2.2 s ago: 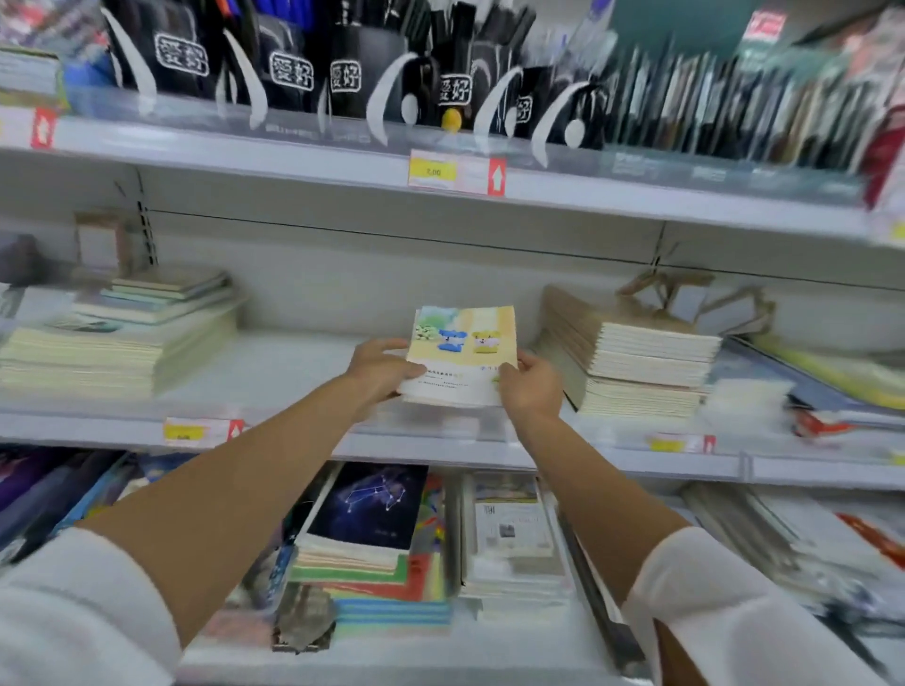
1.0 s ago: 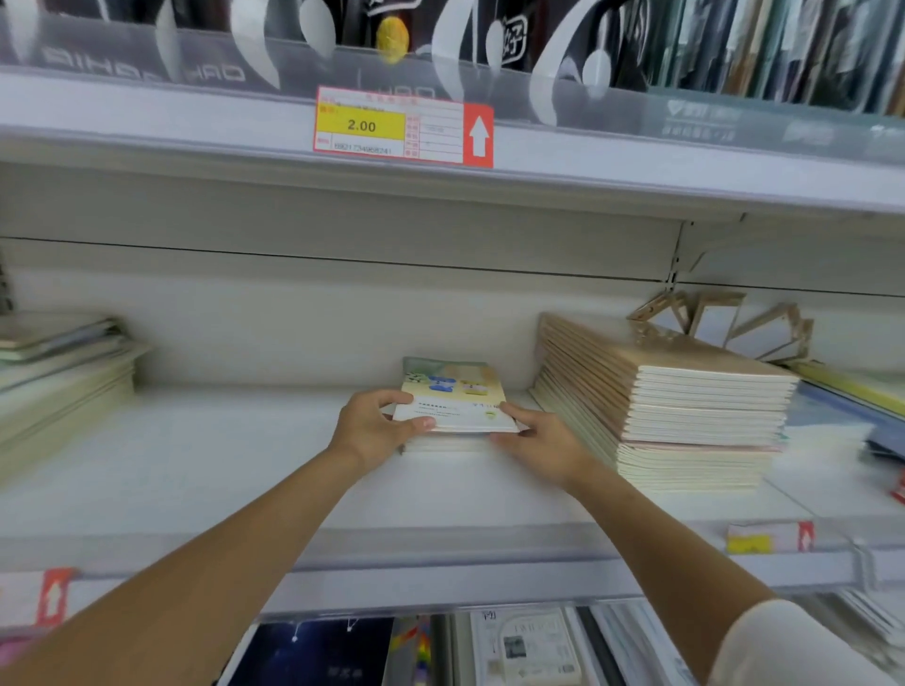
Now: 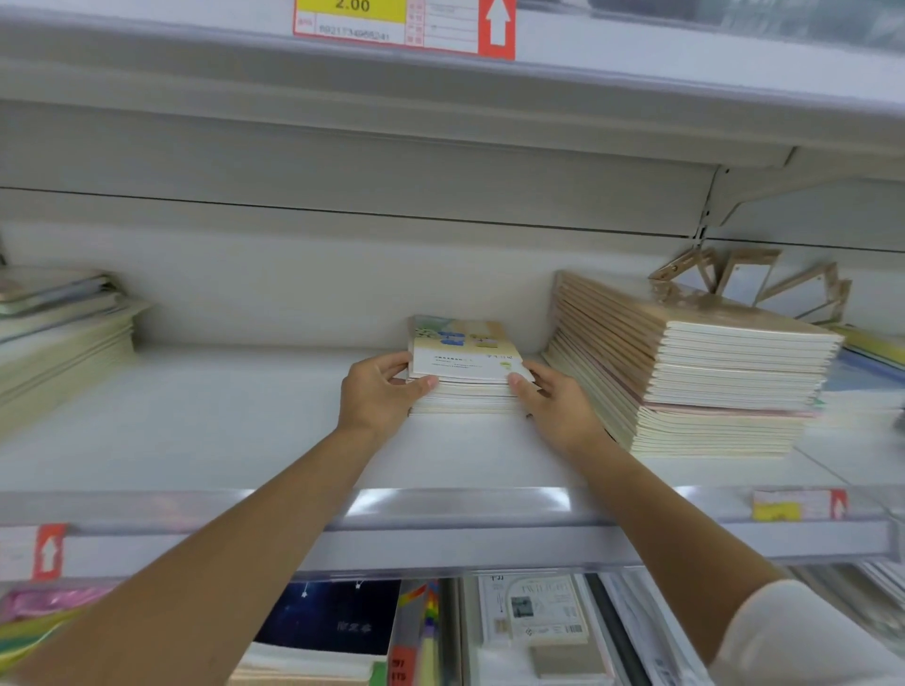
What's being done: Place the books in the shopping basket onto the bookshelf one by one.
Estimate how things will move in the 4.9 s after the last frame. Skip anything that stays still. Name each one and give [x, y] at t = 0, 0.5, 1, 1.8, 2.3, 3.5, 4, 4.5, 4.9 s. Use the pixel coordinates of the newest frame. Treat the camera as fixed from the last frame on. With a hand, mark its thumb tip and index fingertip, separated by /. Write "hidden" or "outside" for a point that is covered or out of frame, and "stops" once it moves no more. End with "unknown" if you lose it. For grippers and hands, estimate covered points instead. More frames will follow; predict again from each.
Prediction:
pale green English notebook: hidden hidden hidden outside outside outside outside outside [293, 460]
left hand: [434, 381]/[424, 361] [431, 378]/[413, 358] [223, 425]/[174, 466] unknown
right hand: [507, 376]/[506, 370] [509, 366]/[527, 347] [361, 397]/[355, 408] outside outside outside outside outside [383, 519]/[383, 433]

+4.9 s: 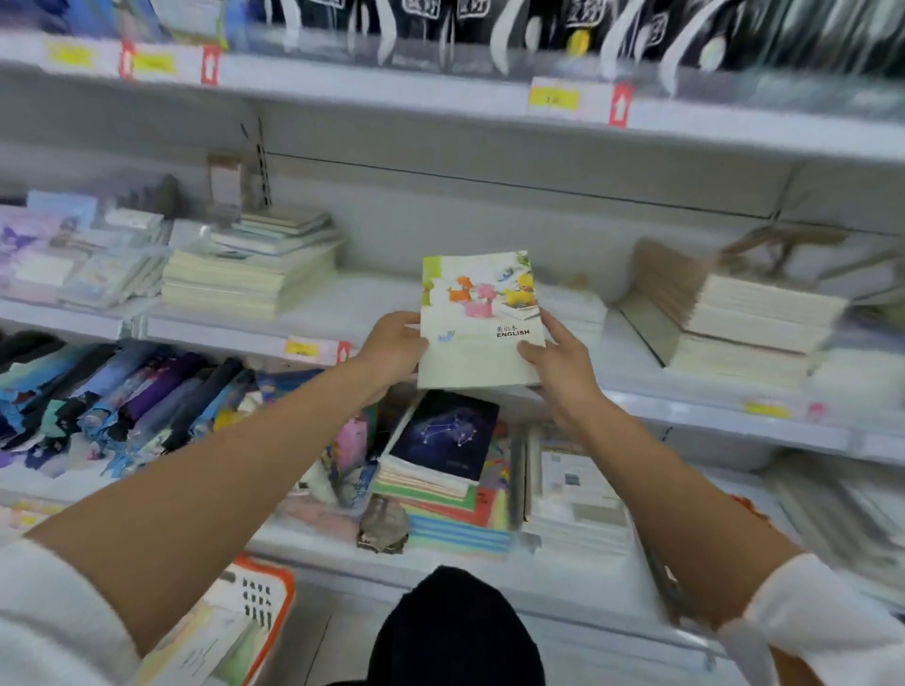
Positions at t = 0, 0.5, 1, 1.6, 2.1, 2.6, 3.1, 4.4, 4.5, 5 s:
pale green English notebook: [478, 320] [559, 292] stops
pink and yellow teacup notebooks: [173, 635] [173, 635] [173, 635] [173, 635] [173, 635] [173, 635] [173, 635] outside [94, 684] [224, 516]
left hand: [418, 347]/[435, 327] [505, 292]/[528, 290] [536, 287]/[533, 291] [531, 303]/[525, 288] [442, 322]/[442, 319] [257, 457]/[242, 455] [89, 655]/[76, 660] outside outside [173, 563]/[192, 539]
right hand: [522, 351]/[524, 312] [614, 303]/[608, 305] [570, 312]/[593, 295] [565, 309]/[589, 302] [511, 316]/[514, 319] [318, 448]/[319, 454] [212, 613]/[221, 594] outside outside/[121, 657] [274, 521]/[273, 508]

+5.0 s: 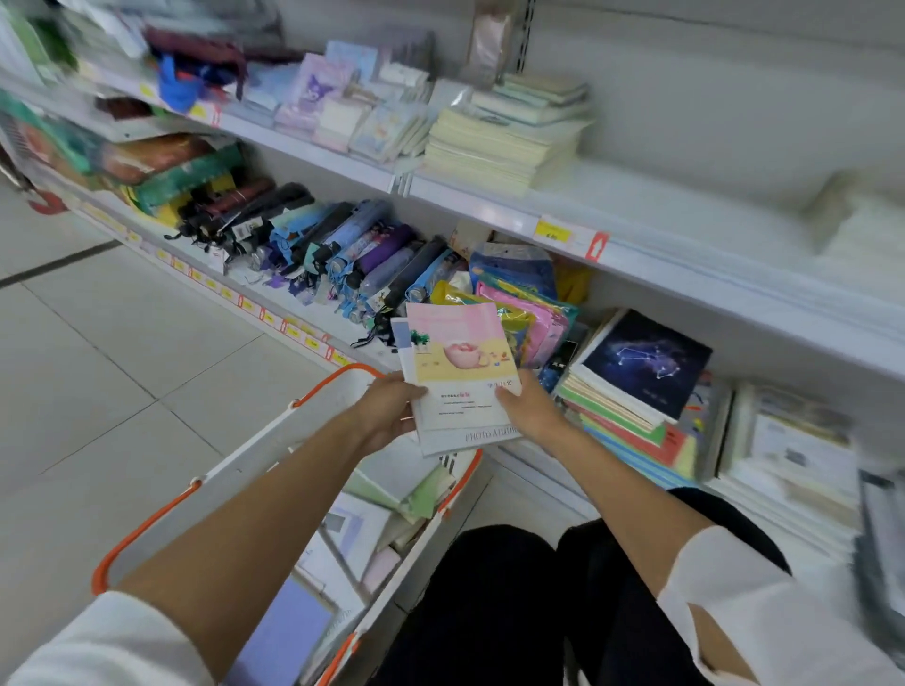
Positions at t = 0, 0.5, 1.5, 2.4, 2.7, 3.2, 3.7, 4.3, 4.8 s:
pink and yellow teacup notebooks: [462, 371] [613, 337] outside outside outside outside outside hidden hidden
left hand: [423, 395]/[434, 381] [582, 362]/[596, 345] [816, 231]/[870, 199] [881, 234]/[873, 200] [876, 226]/[859, 191] [857, 233]/[859, 194] [666, 233]/[666, 239] [340, 400]/[338, 411] [228, 564]/[228, 579]
right hand: [498, 390]/[494, 378] [661, 355]/[653, 336] outside outside outside outside [752, 253]/[743, 248] [406, 436]/[402, 435] [347, 527]/[348, 519]

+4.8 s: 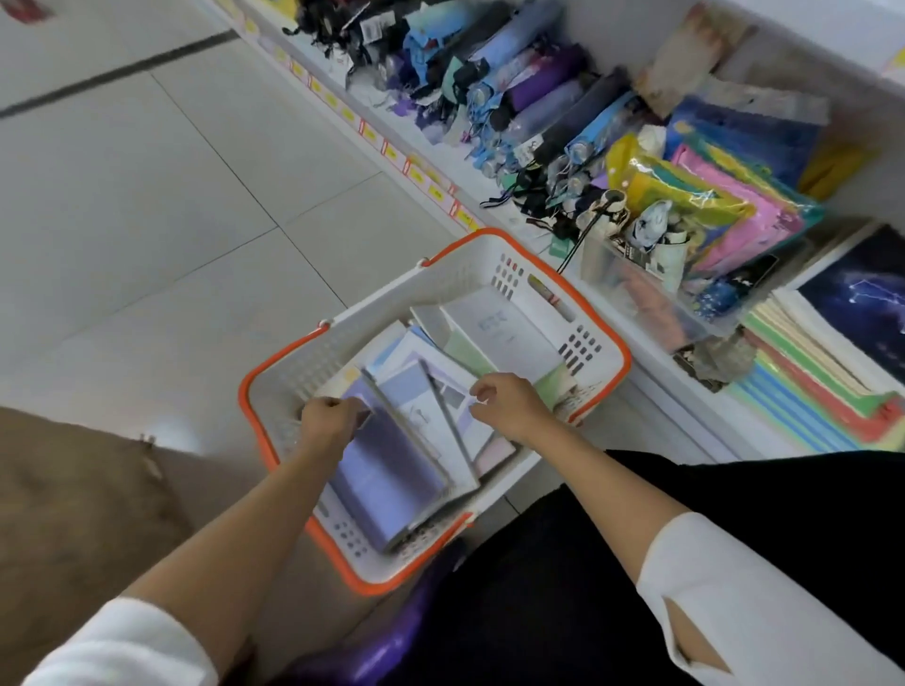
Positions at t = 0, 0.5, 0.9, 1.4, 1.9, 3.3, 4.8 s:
purple notebooks: [385, 460] [376, 459] [374, 454] [426, 419] [420, 407] hidden outside
left hand: [354, 411]/[354, 425] [360, 448]/[358, 455] [348, 443]/[344, 450] [387, 423]/[385, 426] [386, 407]/[390, 391] outside outside
right hand: [472, 409]/[472, 400] [413, 464]/[421, 420] [401, 445]/[408, 421] [467, 415]/[456, 406] [454, 422]/[453, 397] outside outside

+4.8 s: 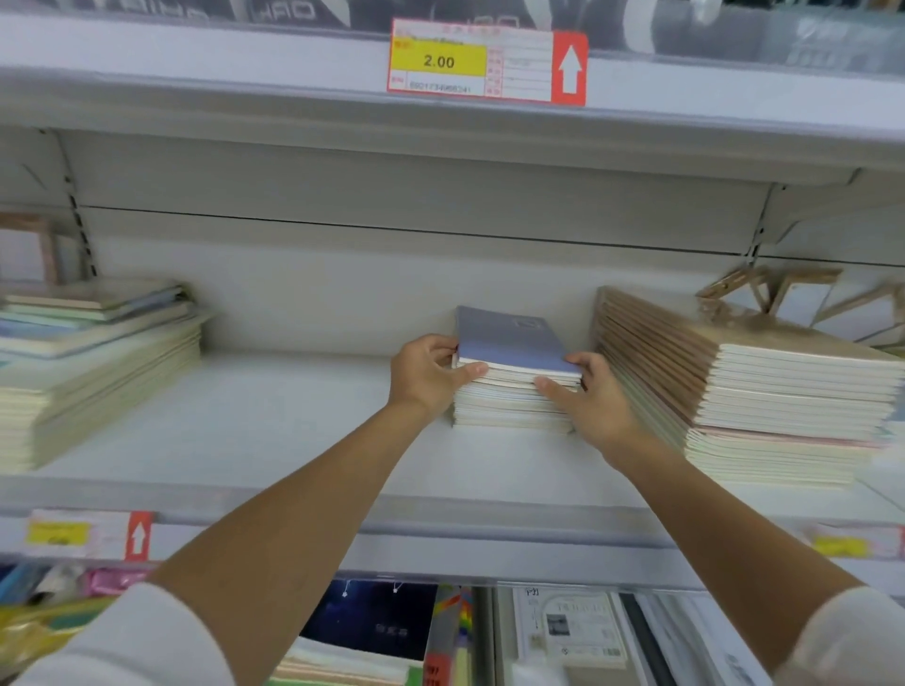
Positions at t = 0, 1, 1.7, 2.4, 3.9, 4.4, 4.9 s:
yellow cartoon bear notebooks: hidden hidden hidden hidden outside [424, 452] [525, 313]
left hand: [486, 370]/[462, 348] outside unknown
right hand: [536, 383]/[561, 364] [102, 665]/[107, 617] outside unknown

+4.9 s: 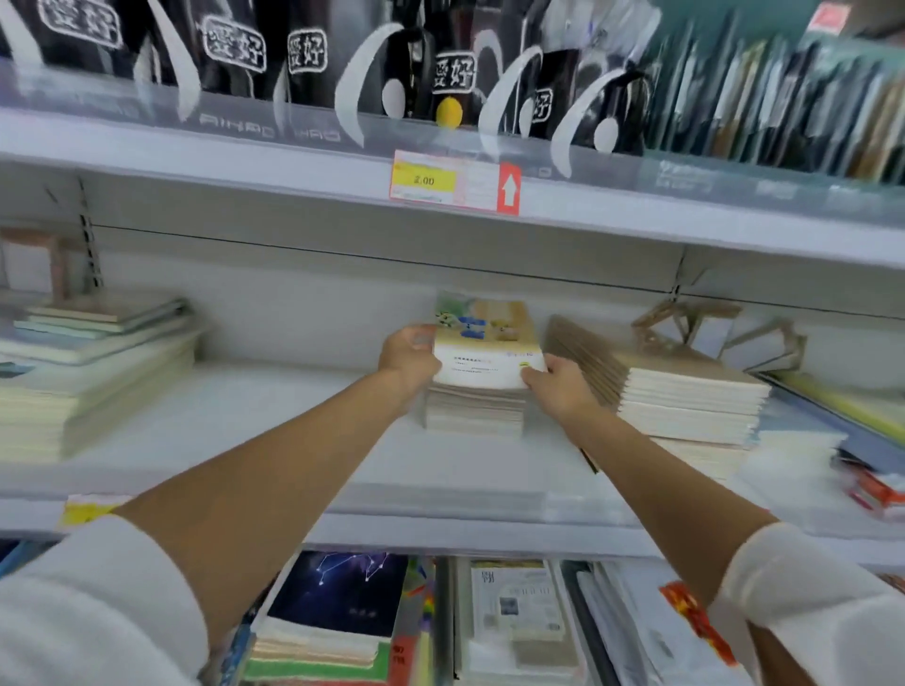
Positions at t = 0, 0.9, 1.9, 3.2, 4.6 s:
yellow cartoon bear notebooks: [485, 341] [472, 355] [453, 381] stops
white and lavender photo-cover notebooks: hidden hidden hidden outside [114, 652]
left hand: [432, 368]/[439, 332] [446, 380]/[437, 353] [28, 592]/outside unknown
right hand: [527, 374]/[517, 366] [497, 380]/[511, 368] [155, 589]/[168, 586] outside outside

